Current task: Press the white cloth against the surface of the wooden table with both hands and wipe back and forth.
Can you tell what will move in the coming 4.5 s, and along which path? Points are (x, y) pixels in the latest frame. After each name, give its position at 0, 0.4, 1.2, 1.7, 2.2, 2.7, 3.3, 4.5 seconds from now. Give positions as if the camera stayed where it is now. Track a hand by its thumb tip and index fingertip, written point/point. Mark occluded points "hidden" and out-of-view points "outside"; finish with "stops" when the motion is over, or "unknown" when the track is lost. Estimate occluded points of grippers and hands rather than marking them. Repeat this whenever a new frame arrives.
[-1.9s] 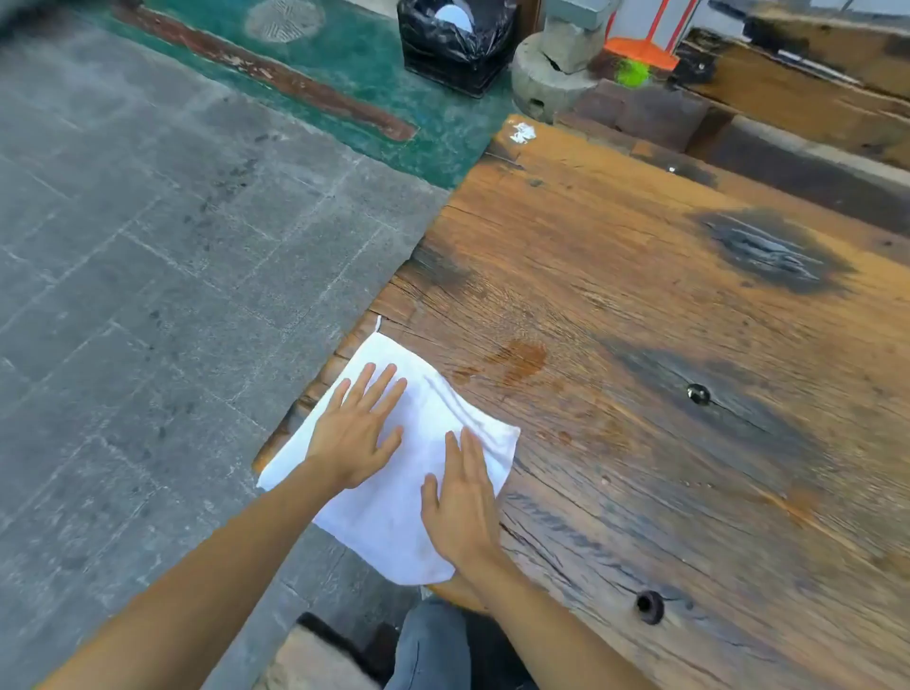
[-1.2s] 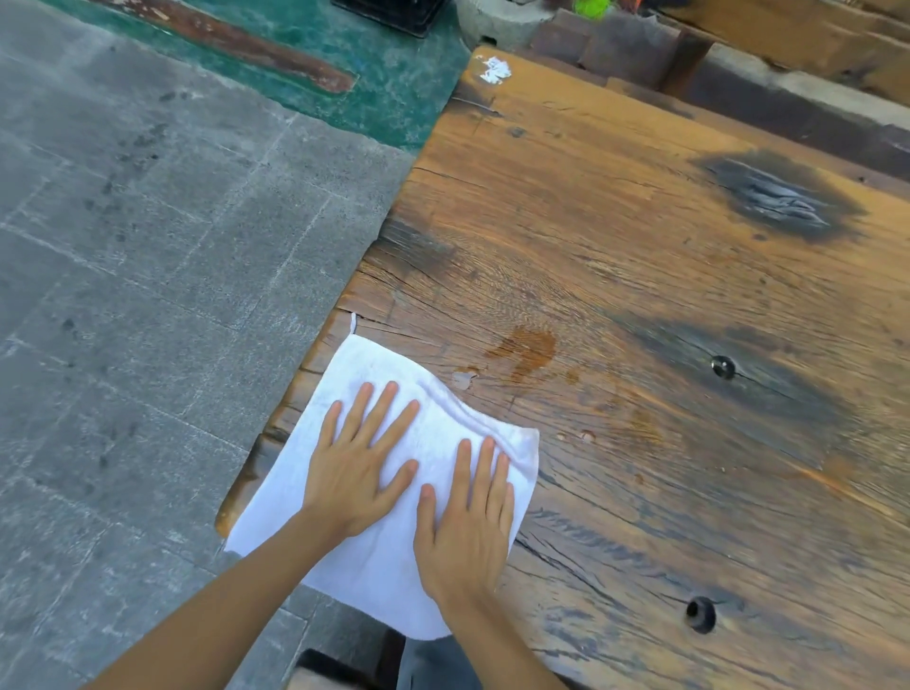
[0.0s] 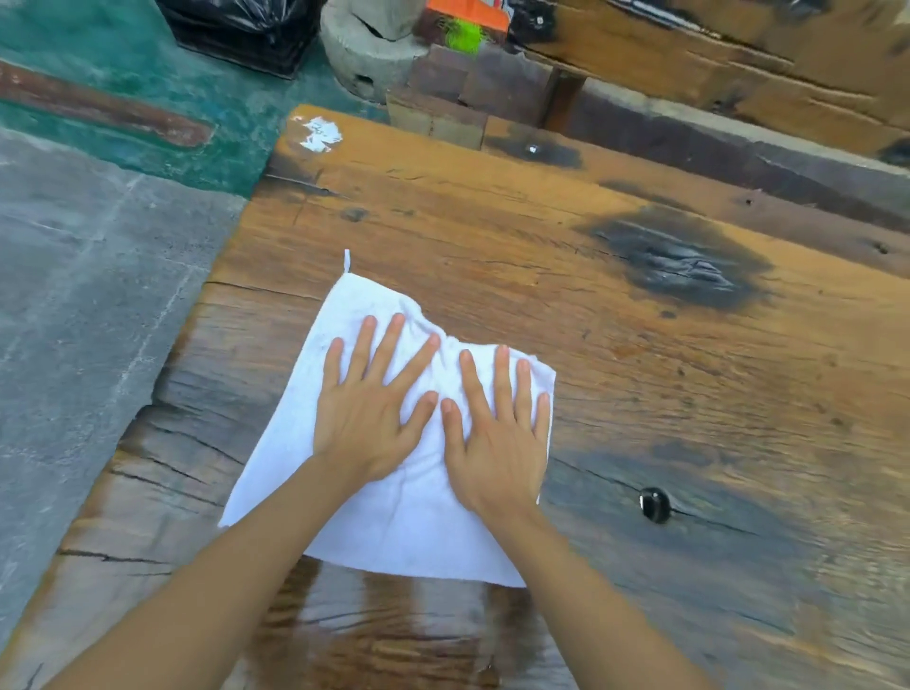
white cloth: (405, 441) (482, 310) (505, 278) (516, 402) (545, 651) outside (627, 687) (661, 316)
left hand: (427, 397)/(424, 343) (495, 278)/(484, 228) (527, 268)/(512, 223) (535, 398)/(526, 346) (564, 661)/(564, 580) outside (647, 647)/(624, 555) (697, 286)/(674, 230)
right hand: (455, 404)/(474, 357) (516, 280)/(529, 238) (540, 263)/(548, 226) (550, 392)/(561, 346) (592, 655)/(602, 583) outside (675, 660)/(694, 601) (698, 308)/(721, 274)

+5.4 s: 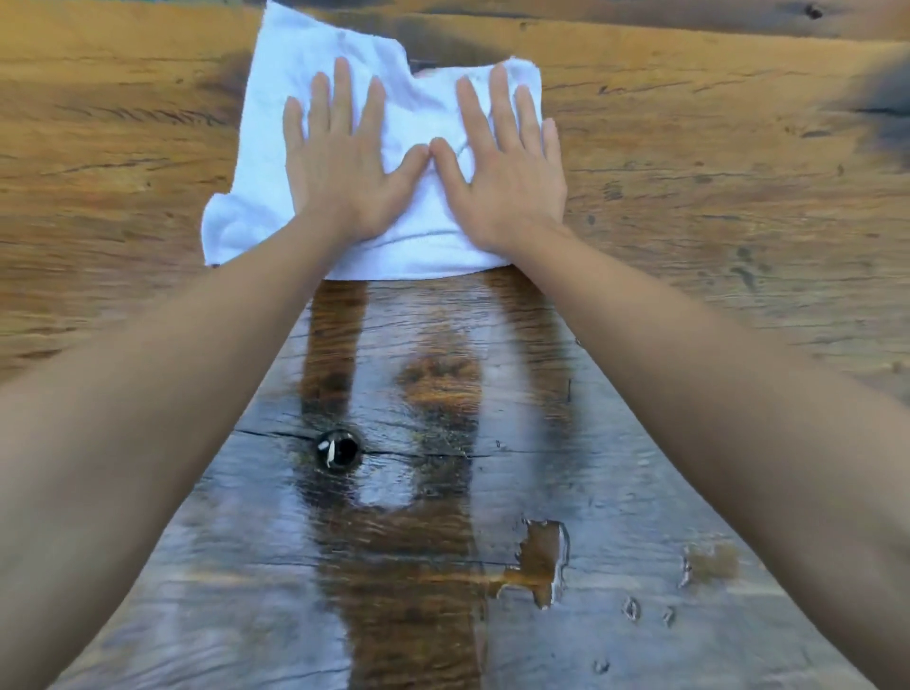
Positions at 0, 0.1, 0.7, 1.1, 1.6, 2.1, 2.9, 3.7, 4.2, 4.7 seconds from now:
white cloth: (387, 164) (399, 183) (457, 385) (491, 614) outside outside (626, 632) (649, 284) (668, 186) (681, 169)
left hand: (420, 148)/(370, 84) (433, 175)/(386, 113) (506, 418)/(455, 324) (548, 665)/(497, 546) outside outside (637, 560)/(617, 469) (678, 234)/(667, 160) (702, 135)/(684, 68) (681, 120)/(658, 86)
right hand: (442, 147)/(470, 84) (453, 169)/(470, 104) (517, 405)/(536, 329) (568, 657)/(583, 565) outside outside (690, 559)/(705, 482) (715, 220)/(737, 167) (729, 125)/(743, 75) (720, 123)/(723, 71)

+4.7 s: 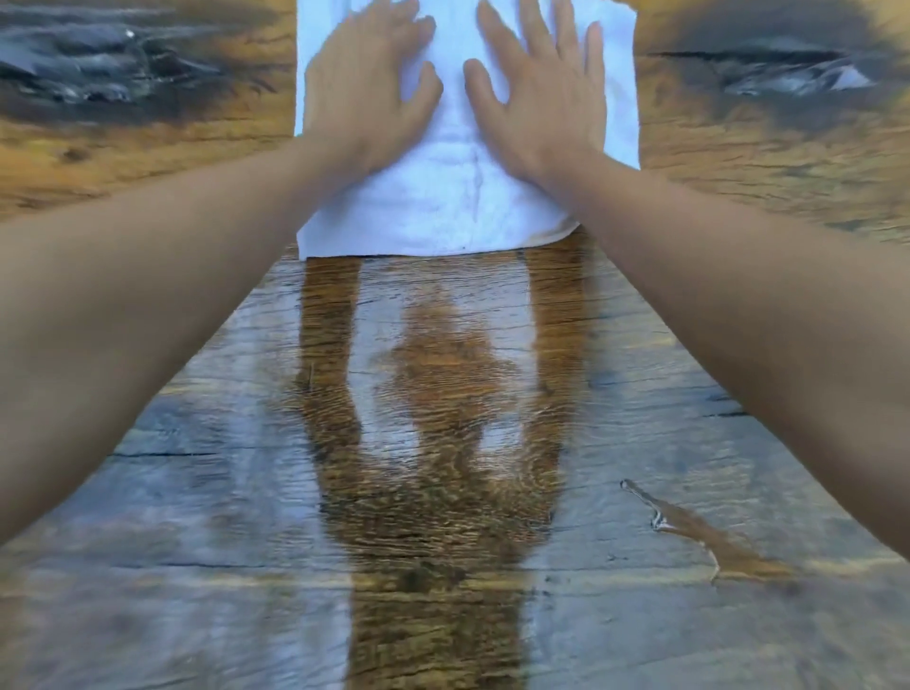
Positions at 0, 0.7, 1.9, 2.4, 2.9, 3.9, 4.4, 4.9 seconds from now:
white cloth: (462, 121) (470, 176) (579, 685) outside outside (692, 370) (729, 175) (767, 225)
left hand: (426, 63)/(420, 25) (466, 222)/(432, 125) outside/(546, 638) outside outside (704, 314)/(650, 240) (739, 121)/(701, 42) unknown
right hand: (479, 66)/(494, 5) (470, 176)/(492, 103) outside/(603, 601) outside outside (722, 319)/(726, 259) (776, 122)/(786, 65) unknown

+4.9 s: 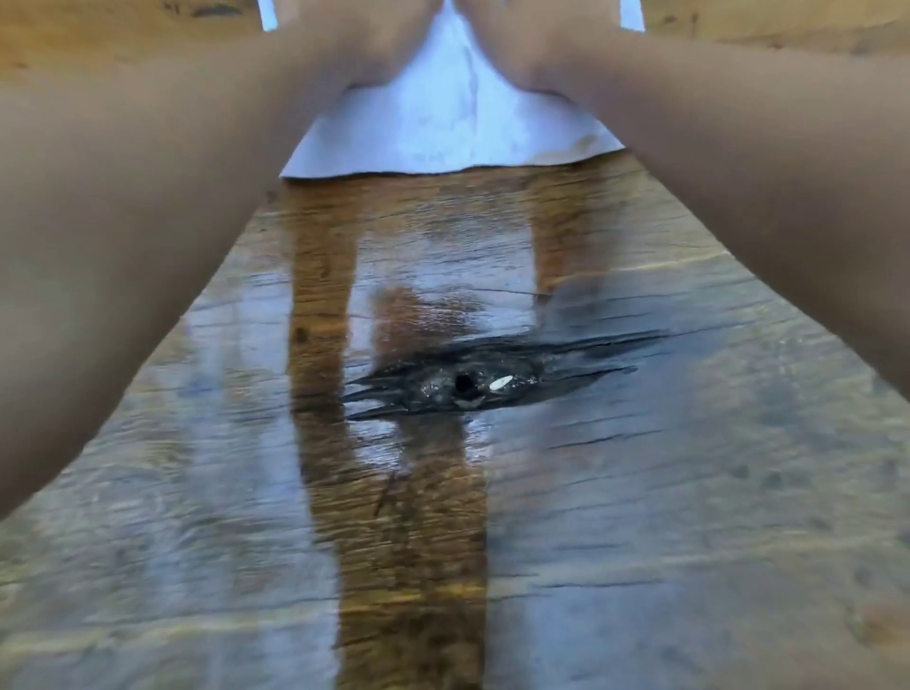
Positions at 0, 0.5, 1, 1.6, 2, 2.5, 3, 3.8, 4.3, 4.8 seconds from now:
white cloth: (443, 184) (477, 248) (515, 320) (577, 689) outside outside (740, 664) (743, 232) (740, 91) (732, 18)

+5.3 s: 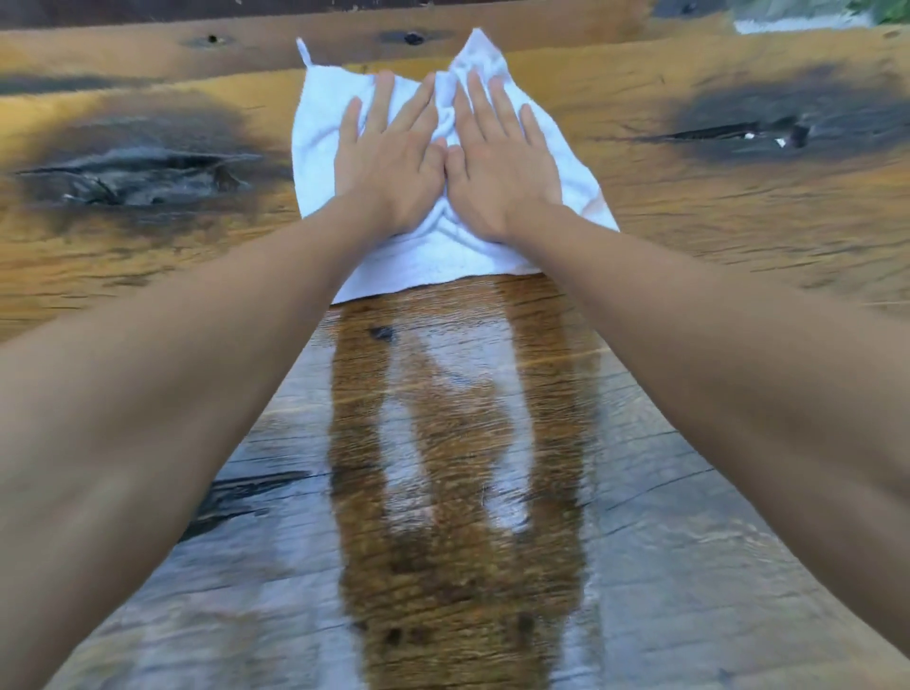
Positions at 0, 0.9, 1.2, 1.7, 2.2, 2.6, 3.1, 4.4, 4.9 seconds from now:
white cloth: (444, 179) (490, 519) (519, 659) outside outside outside outside (650, 181) (666, 213)
left hand: (430, 140)/(430, 95) (497, 516)/(488, 426) (525, 664)/(495, 542) outside outside outside outside/(701, 613) (671, 120)/(673, 66) unknown
right hand: (455, 142)/(467, 84) (522, 521)/(543, 440) (555, 683)/(579, 583) outside outside outside outside/(837, 634) (700, 112)/(715, 51) unknown

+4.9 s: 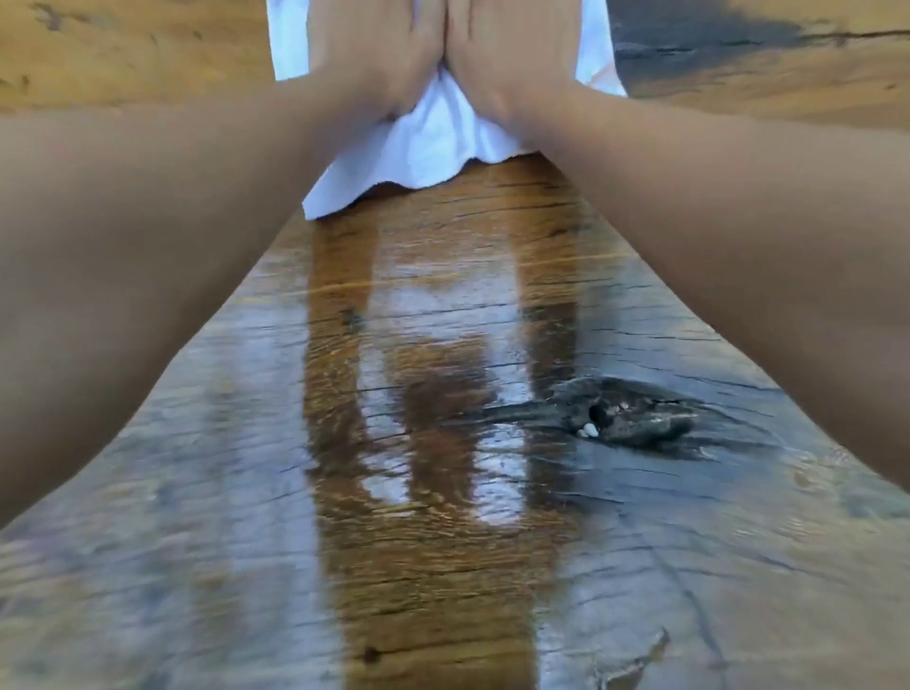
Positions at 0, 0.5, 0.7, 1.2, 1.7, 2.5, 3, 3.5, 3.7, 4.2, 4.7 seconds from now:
white cloth: (429, 136) (425, 179) (416, 241) (417, 439) outside outside outside (692, 501) (698, 387) (678, 192) (647, 52)

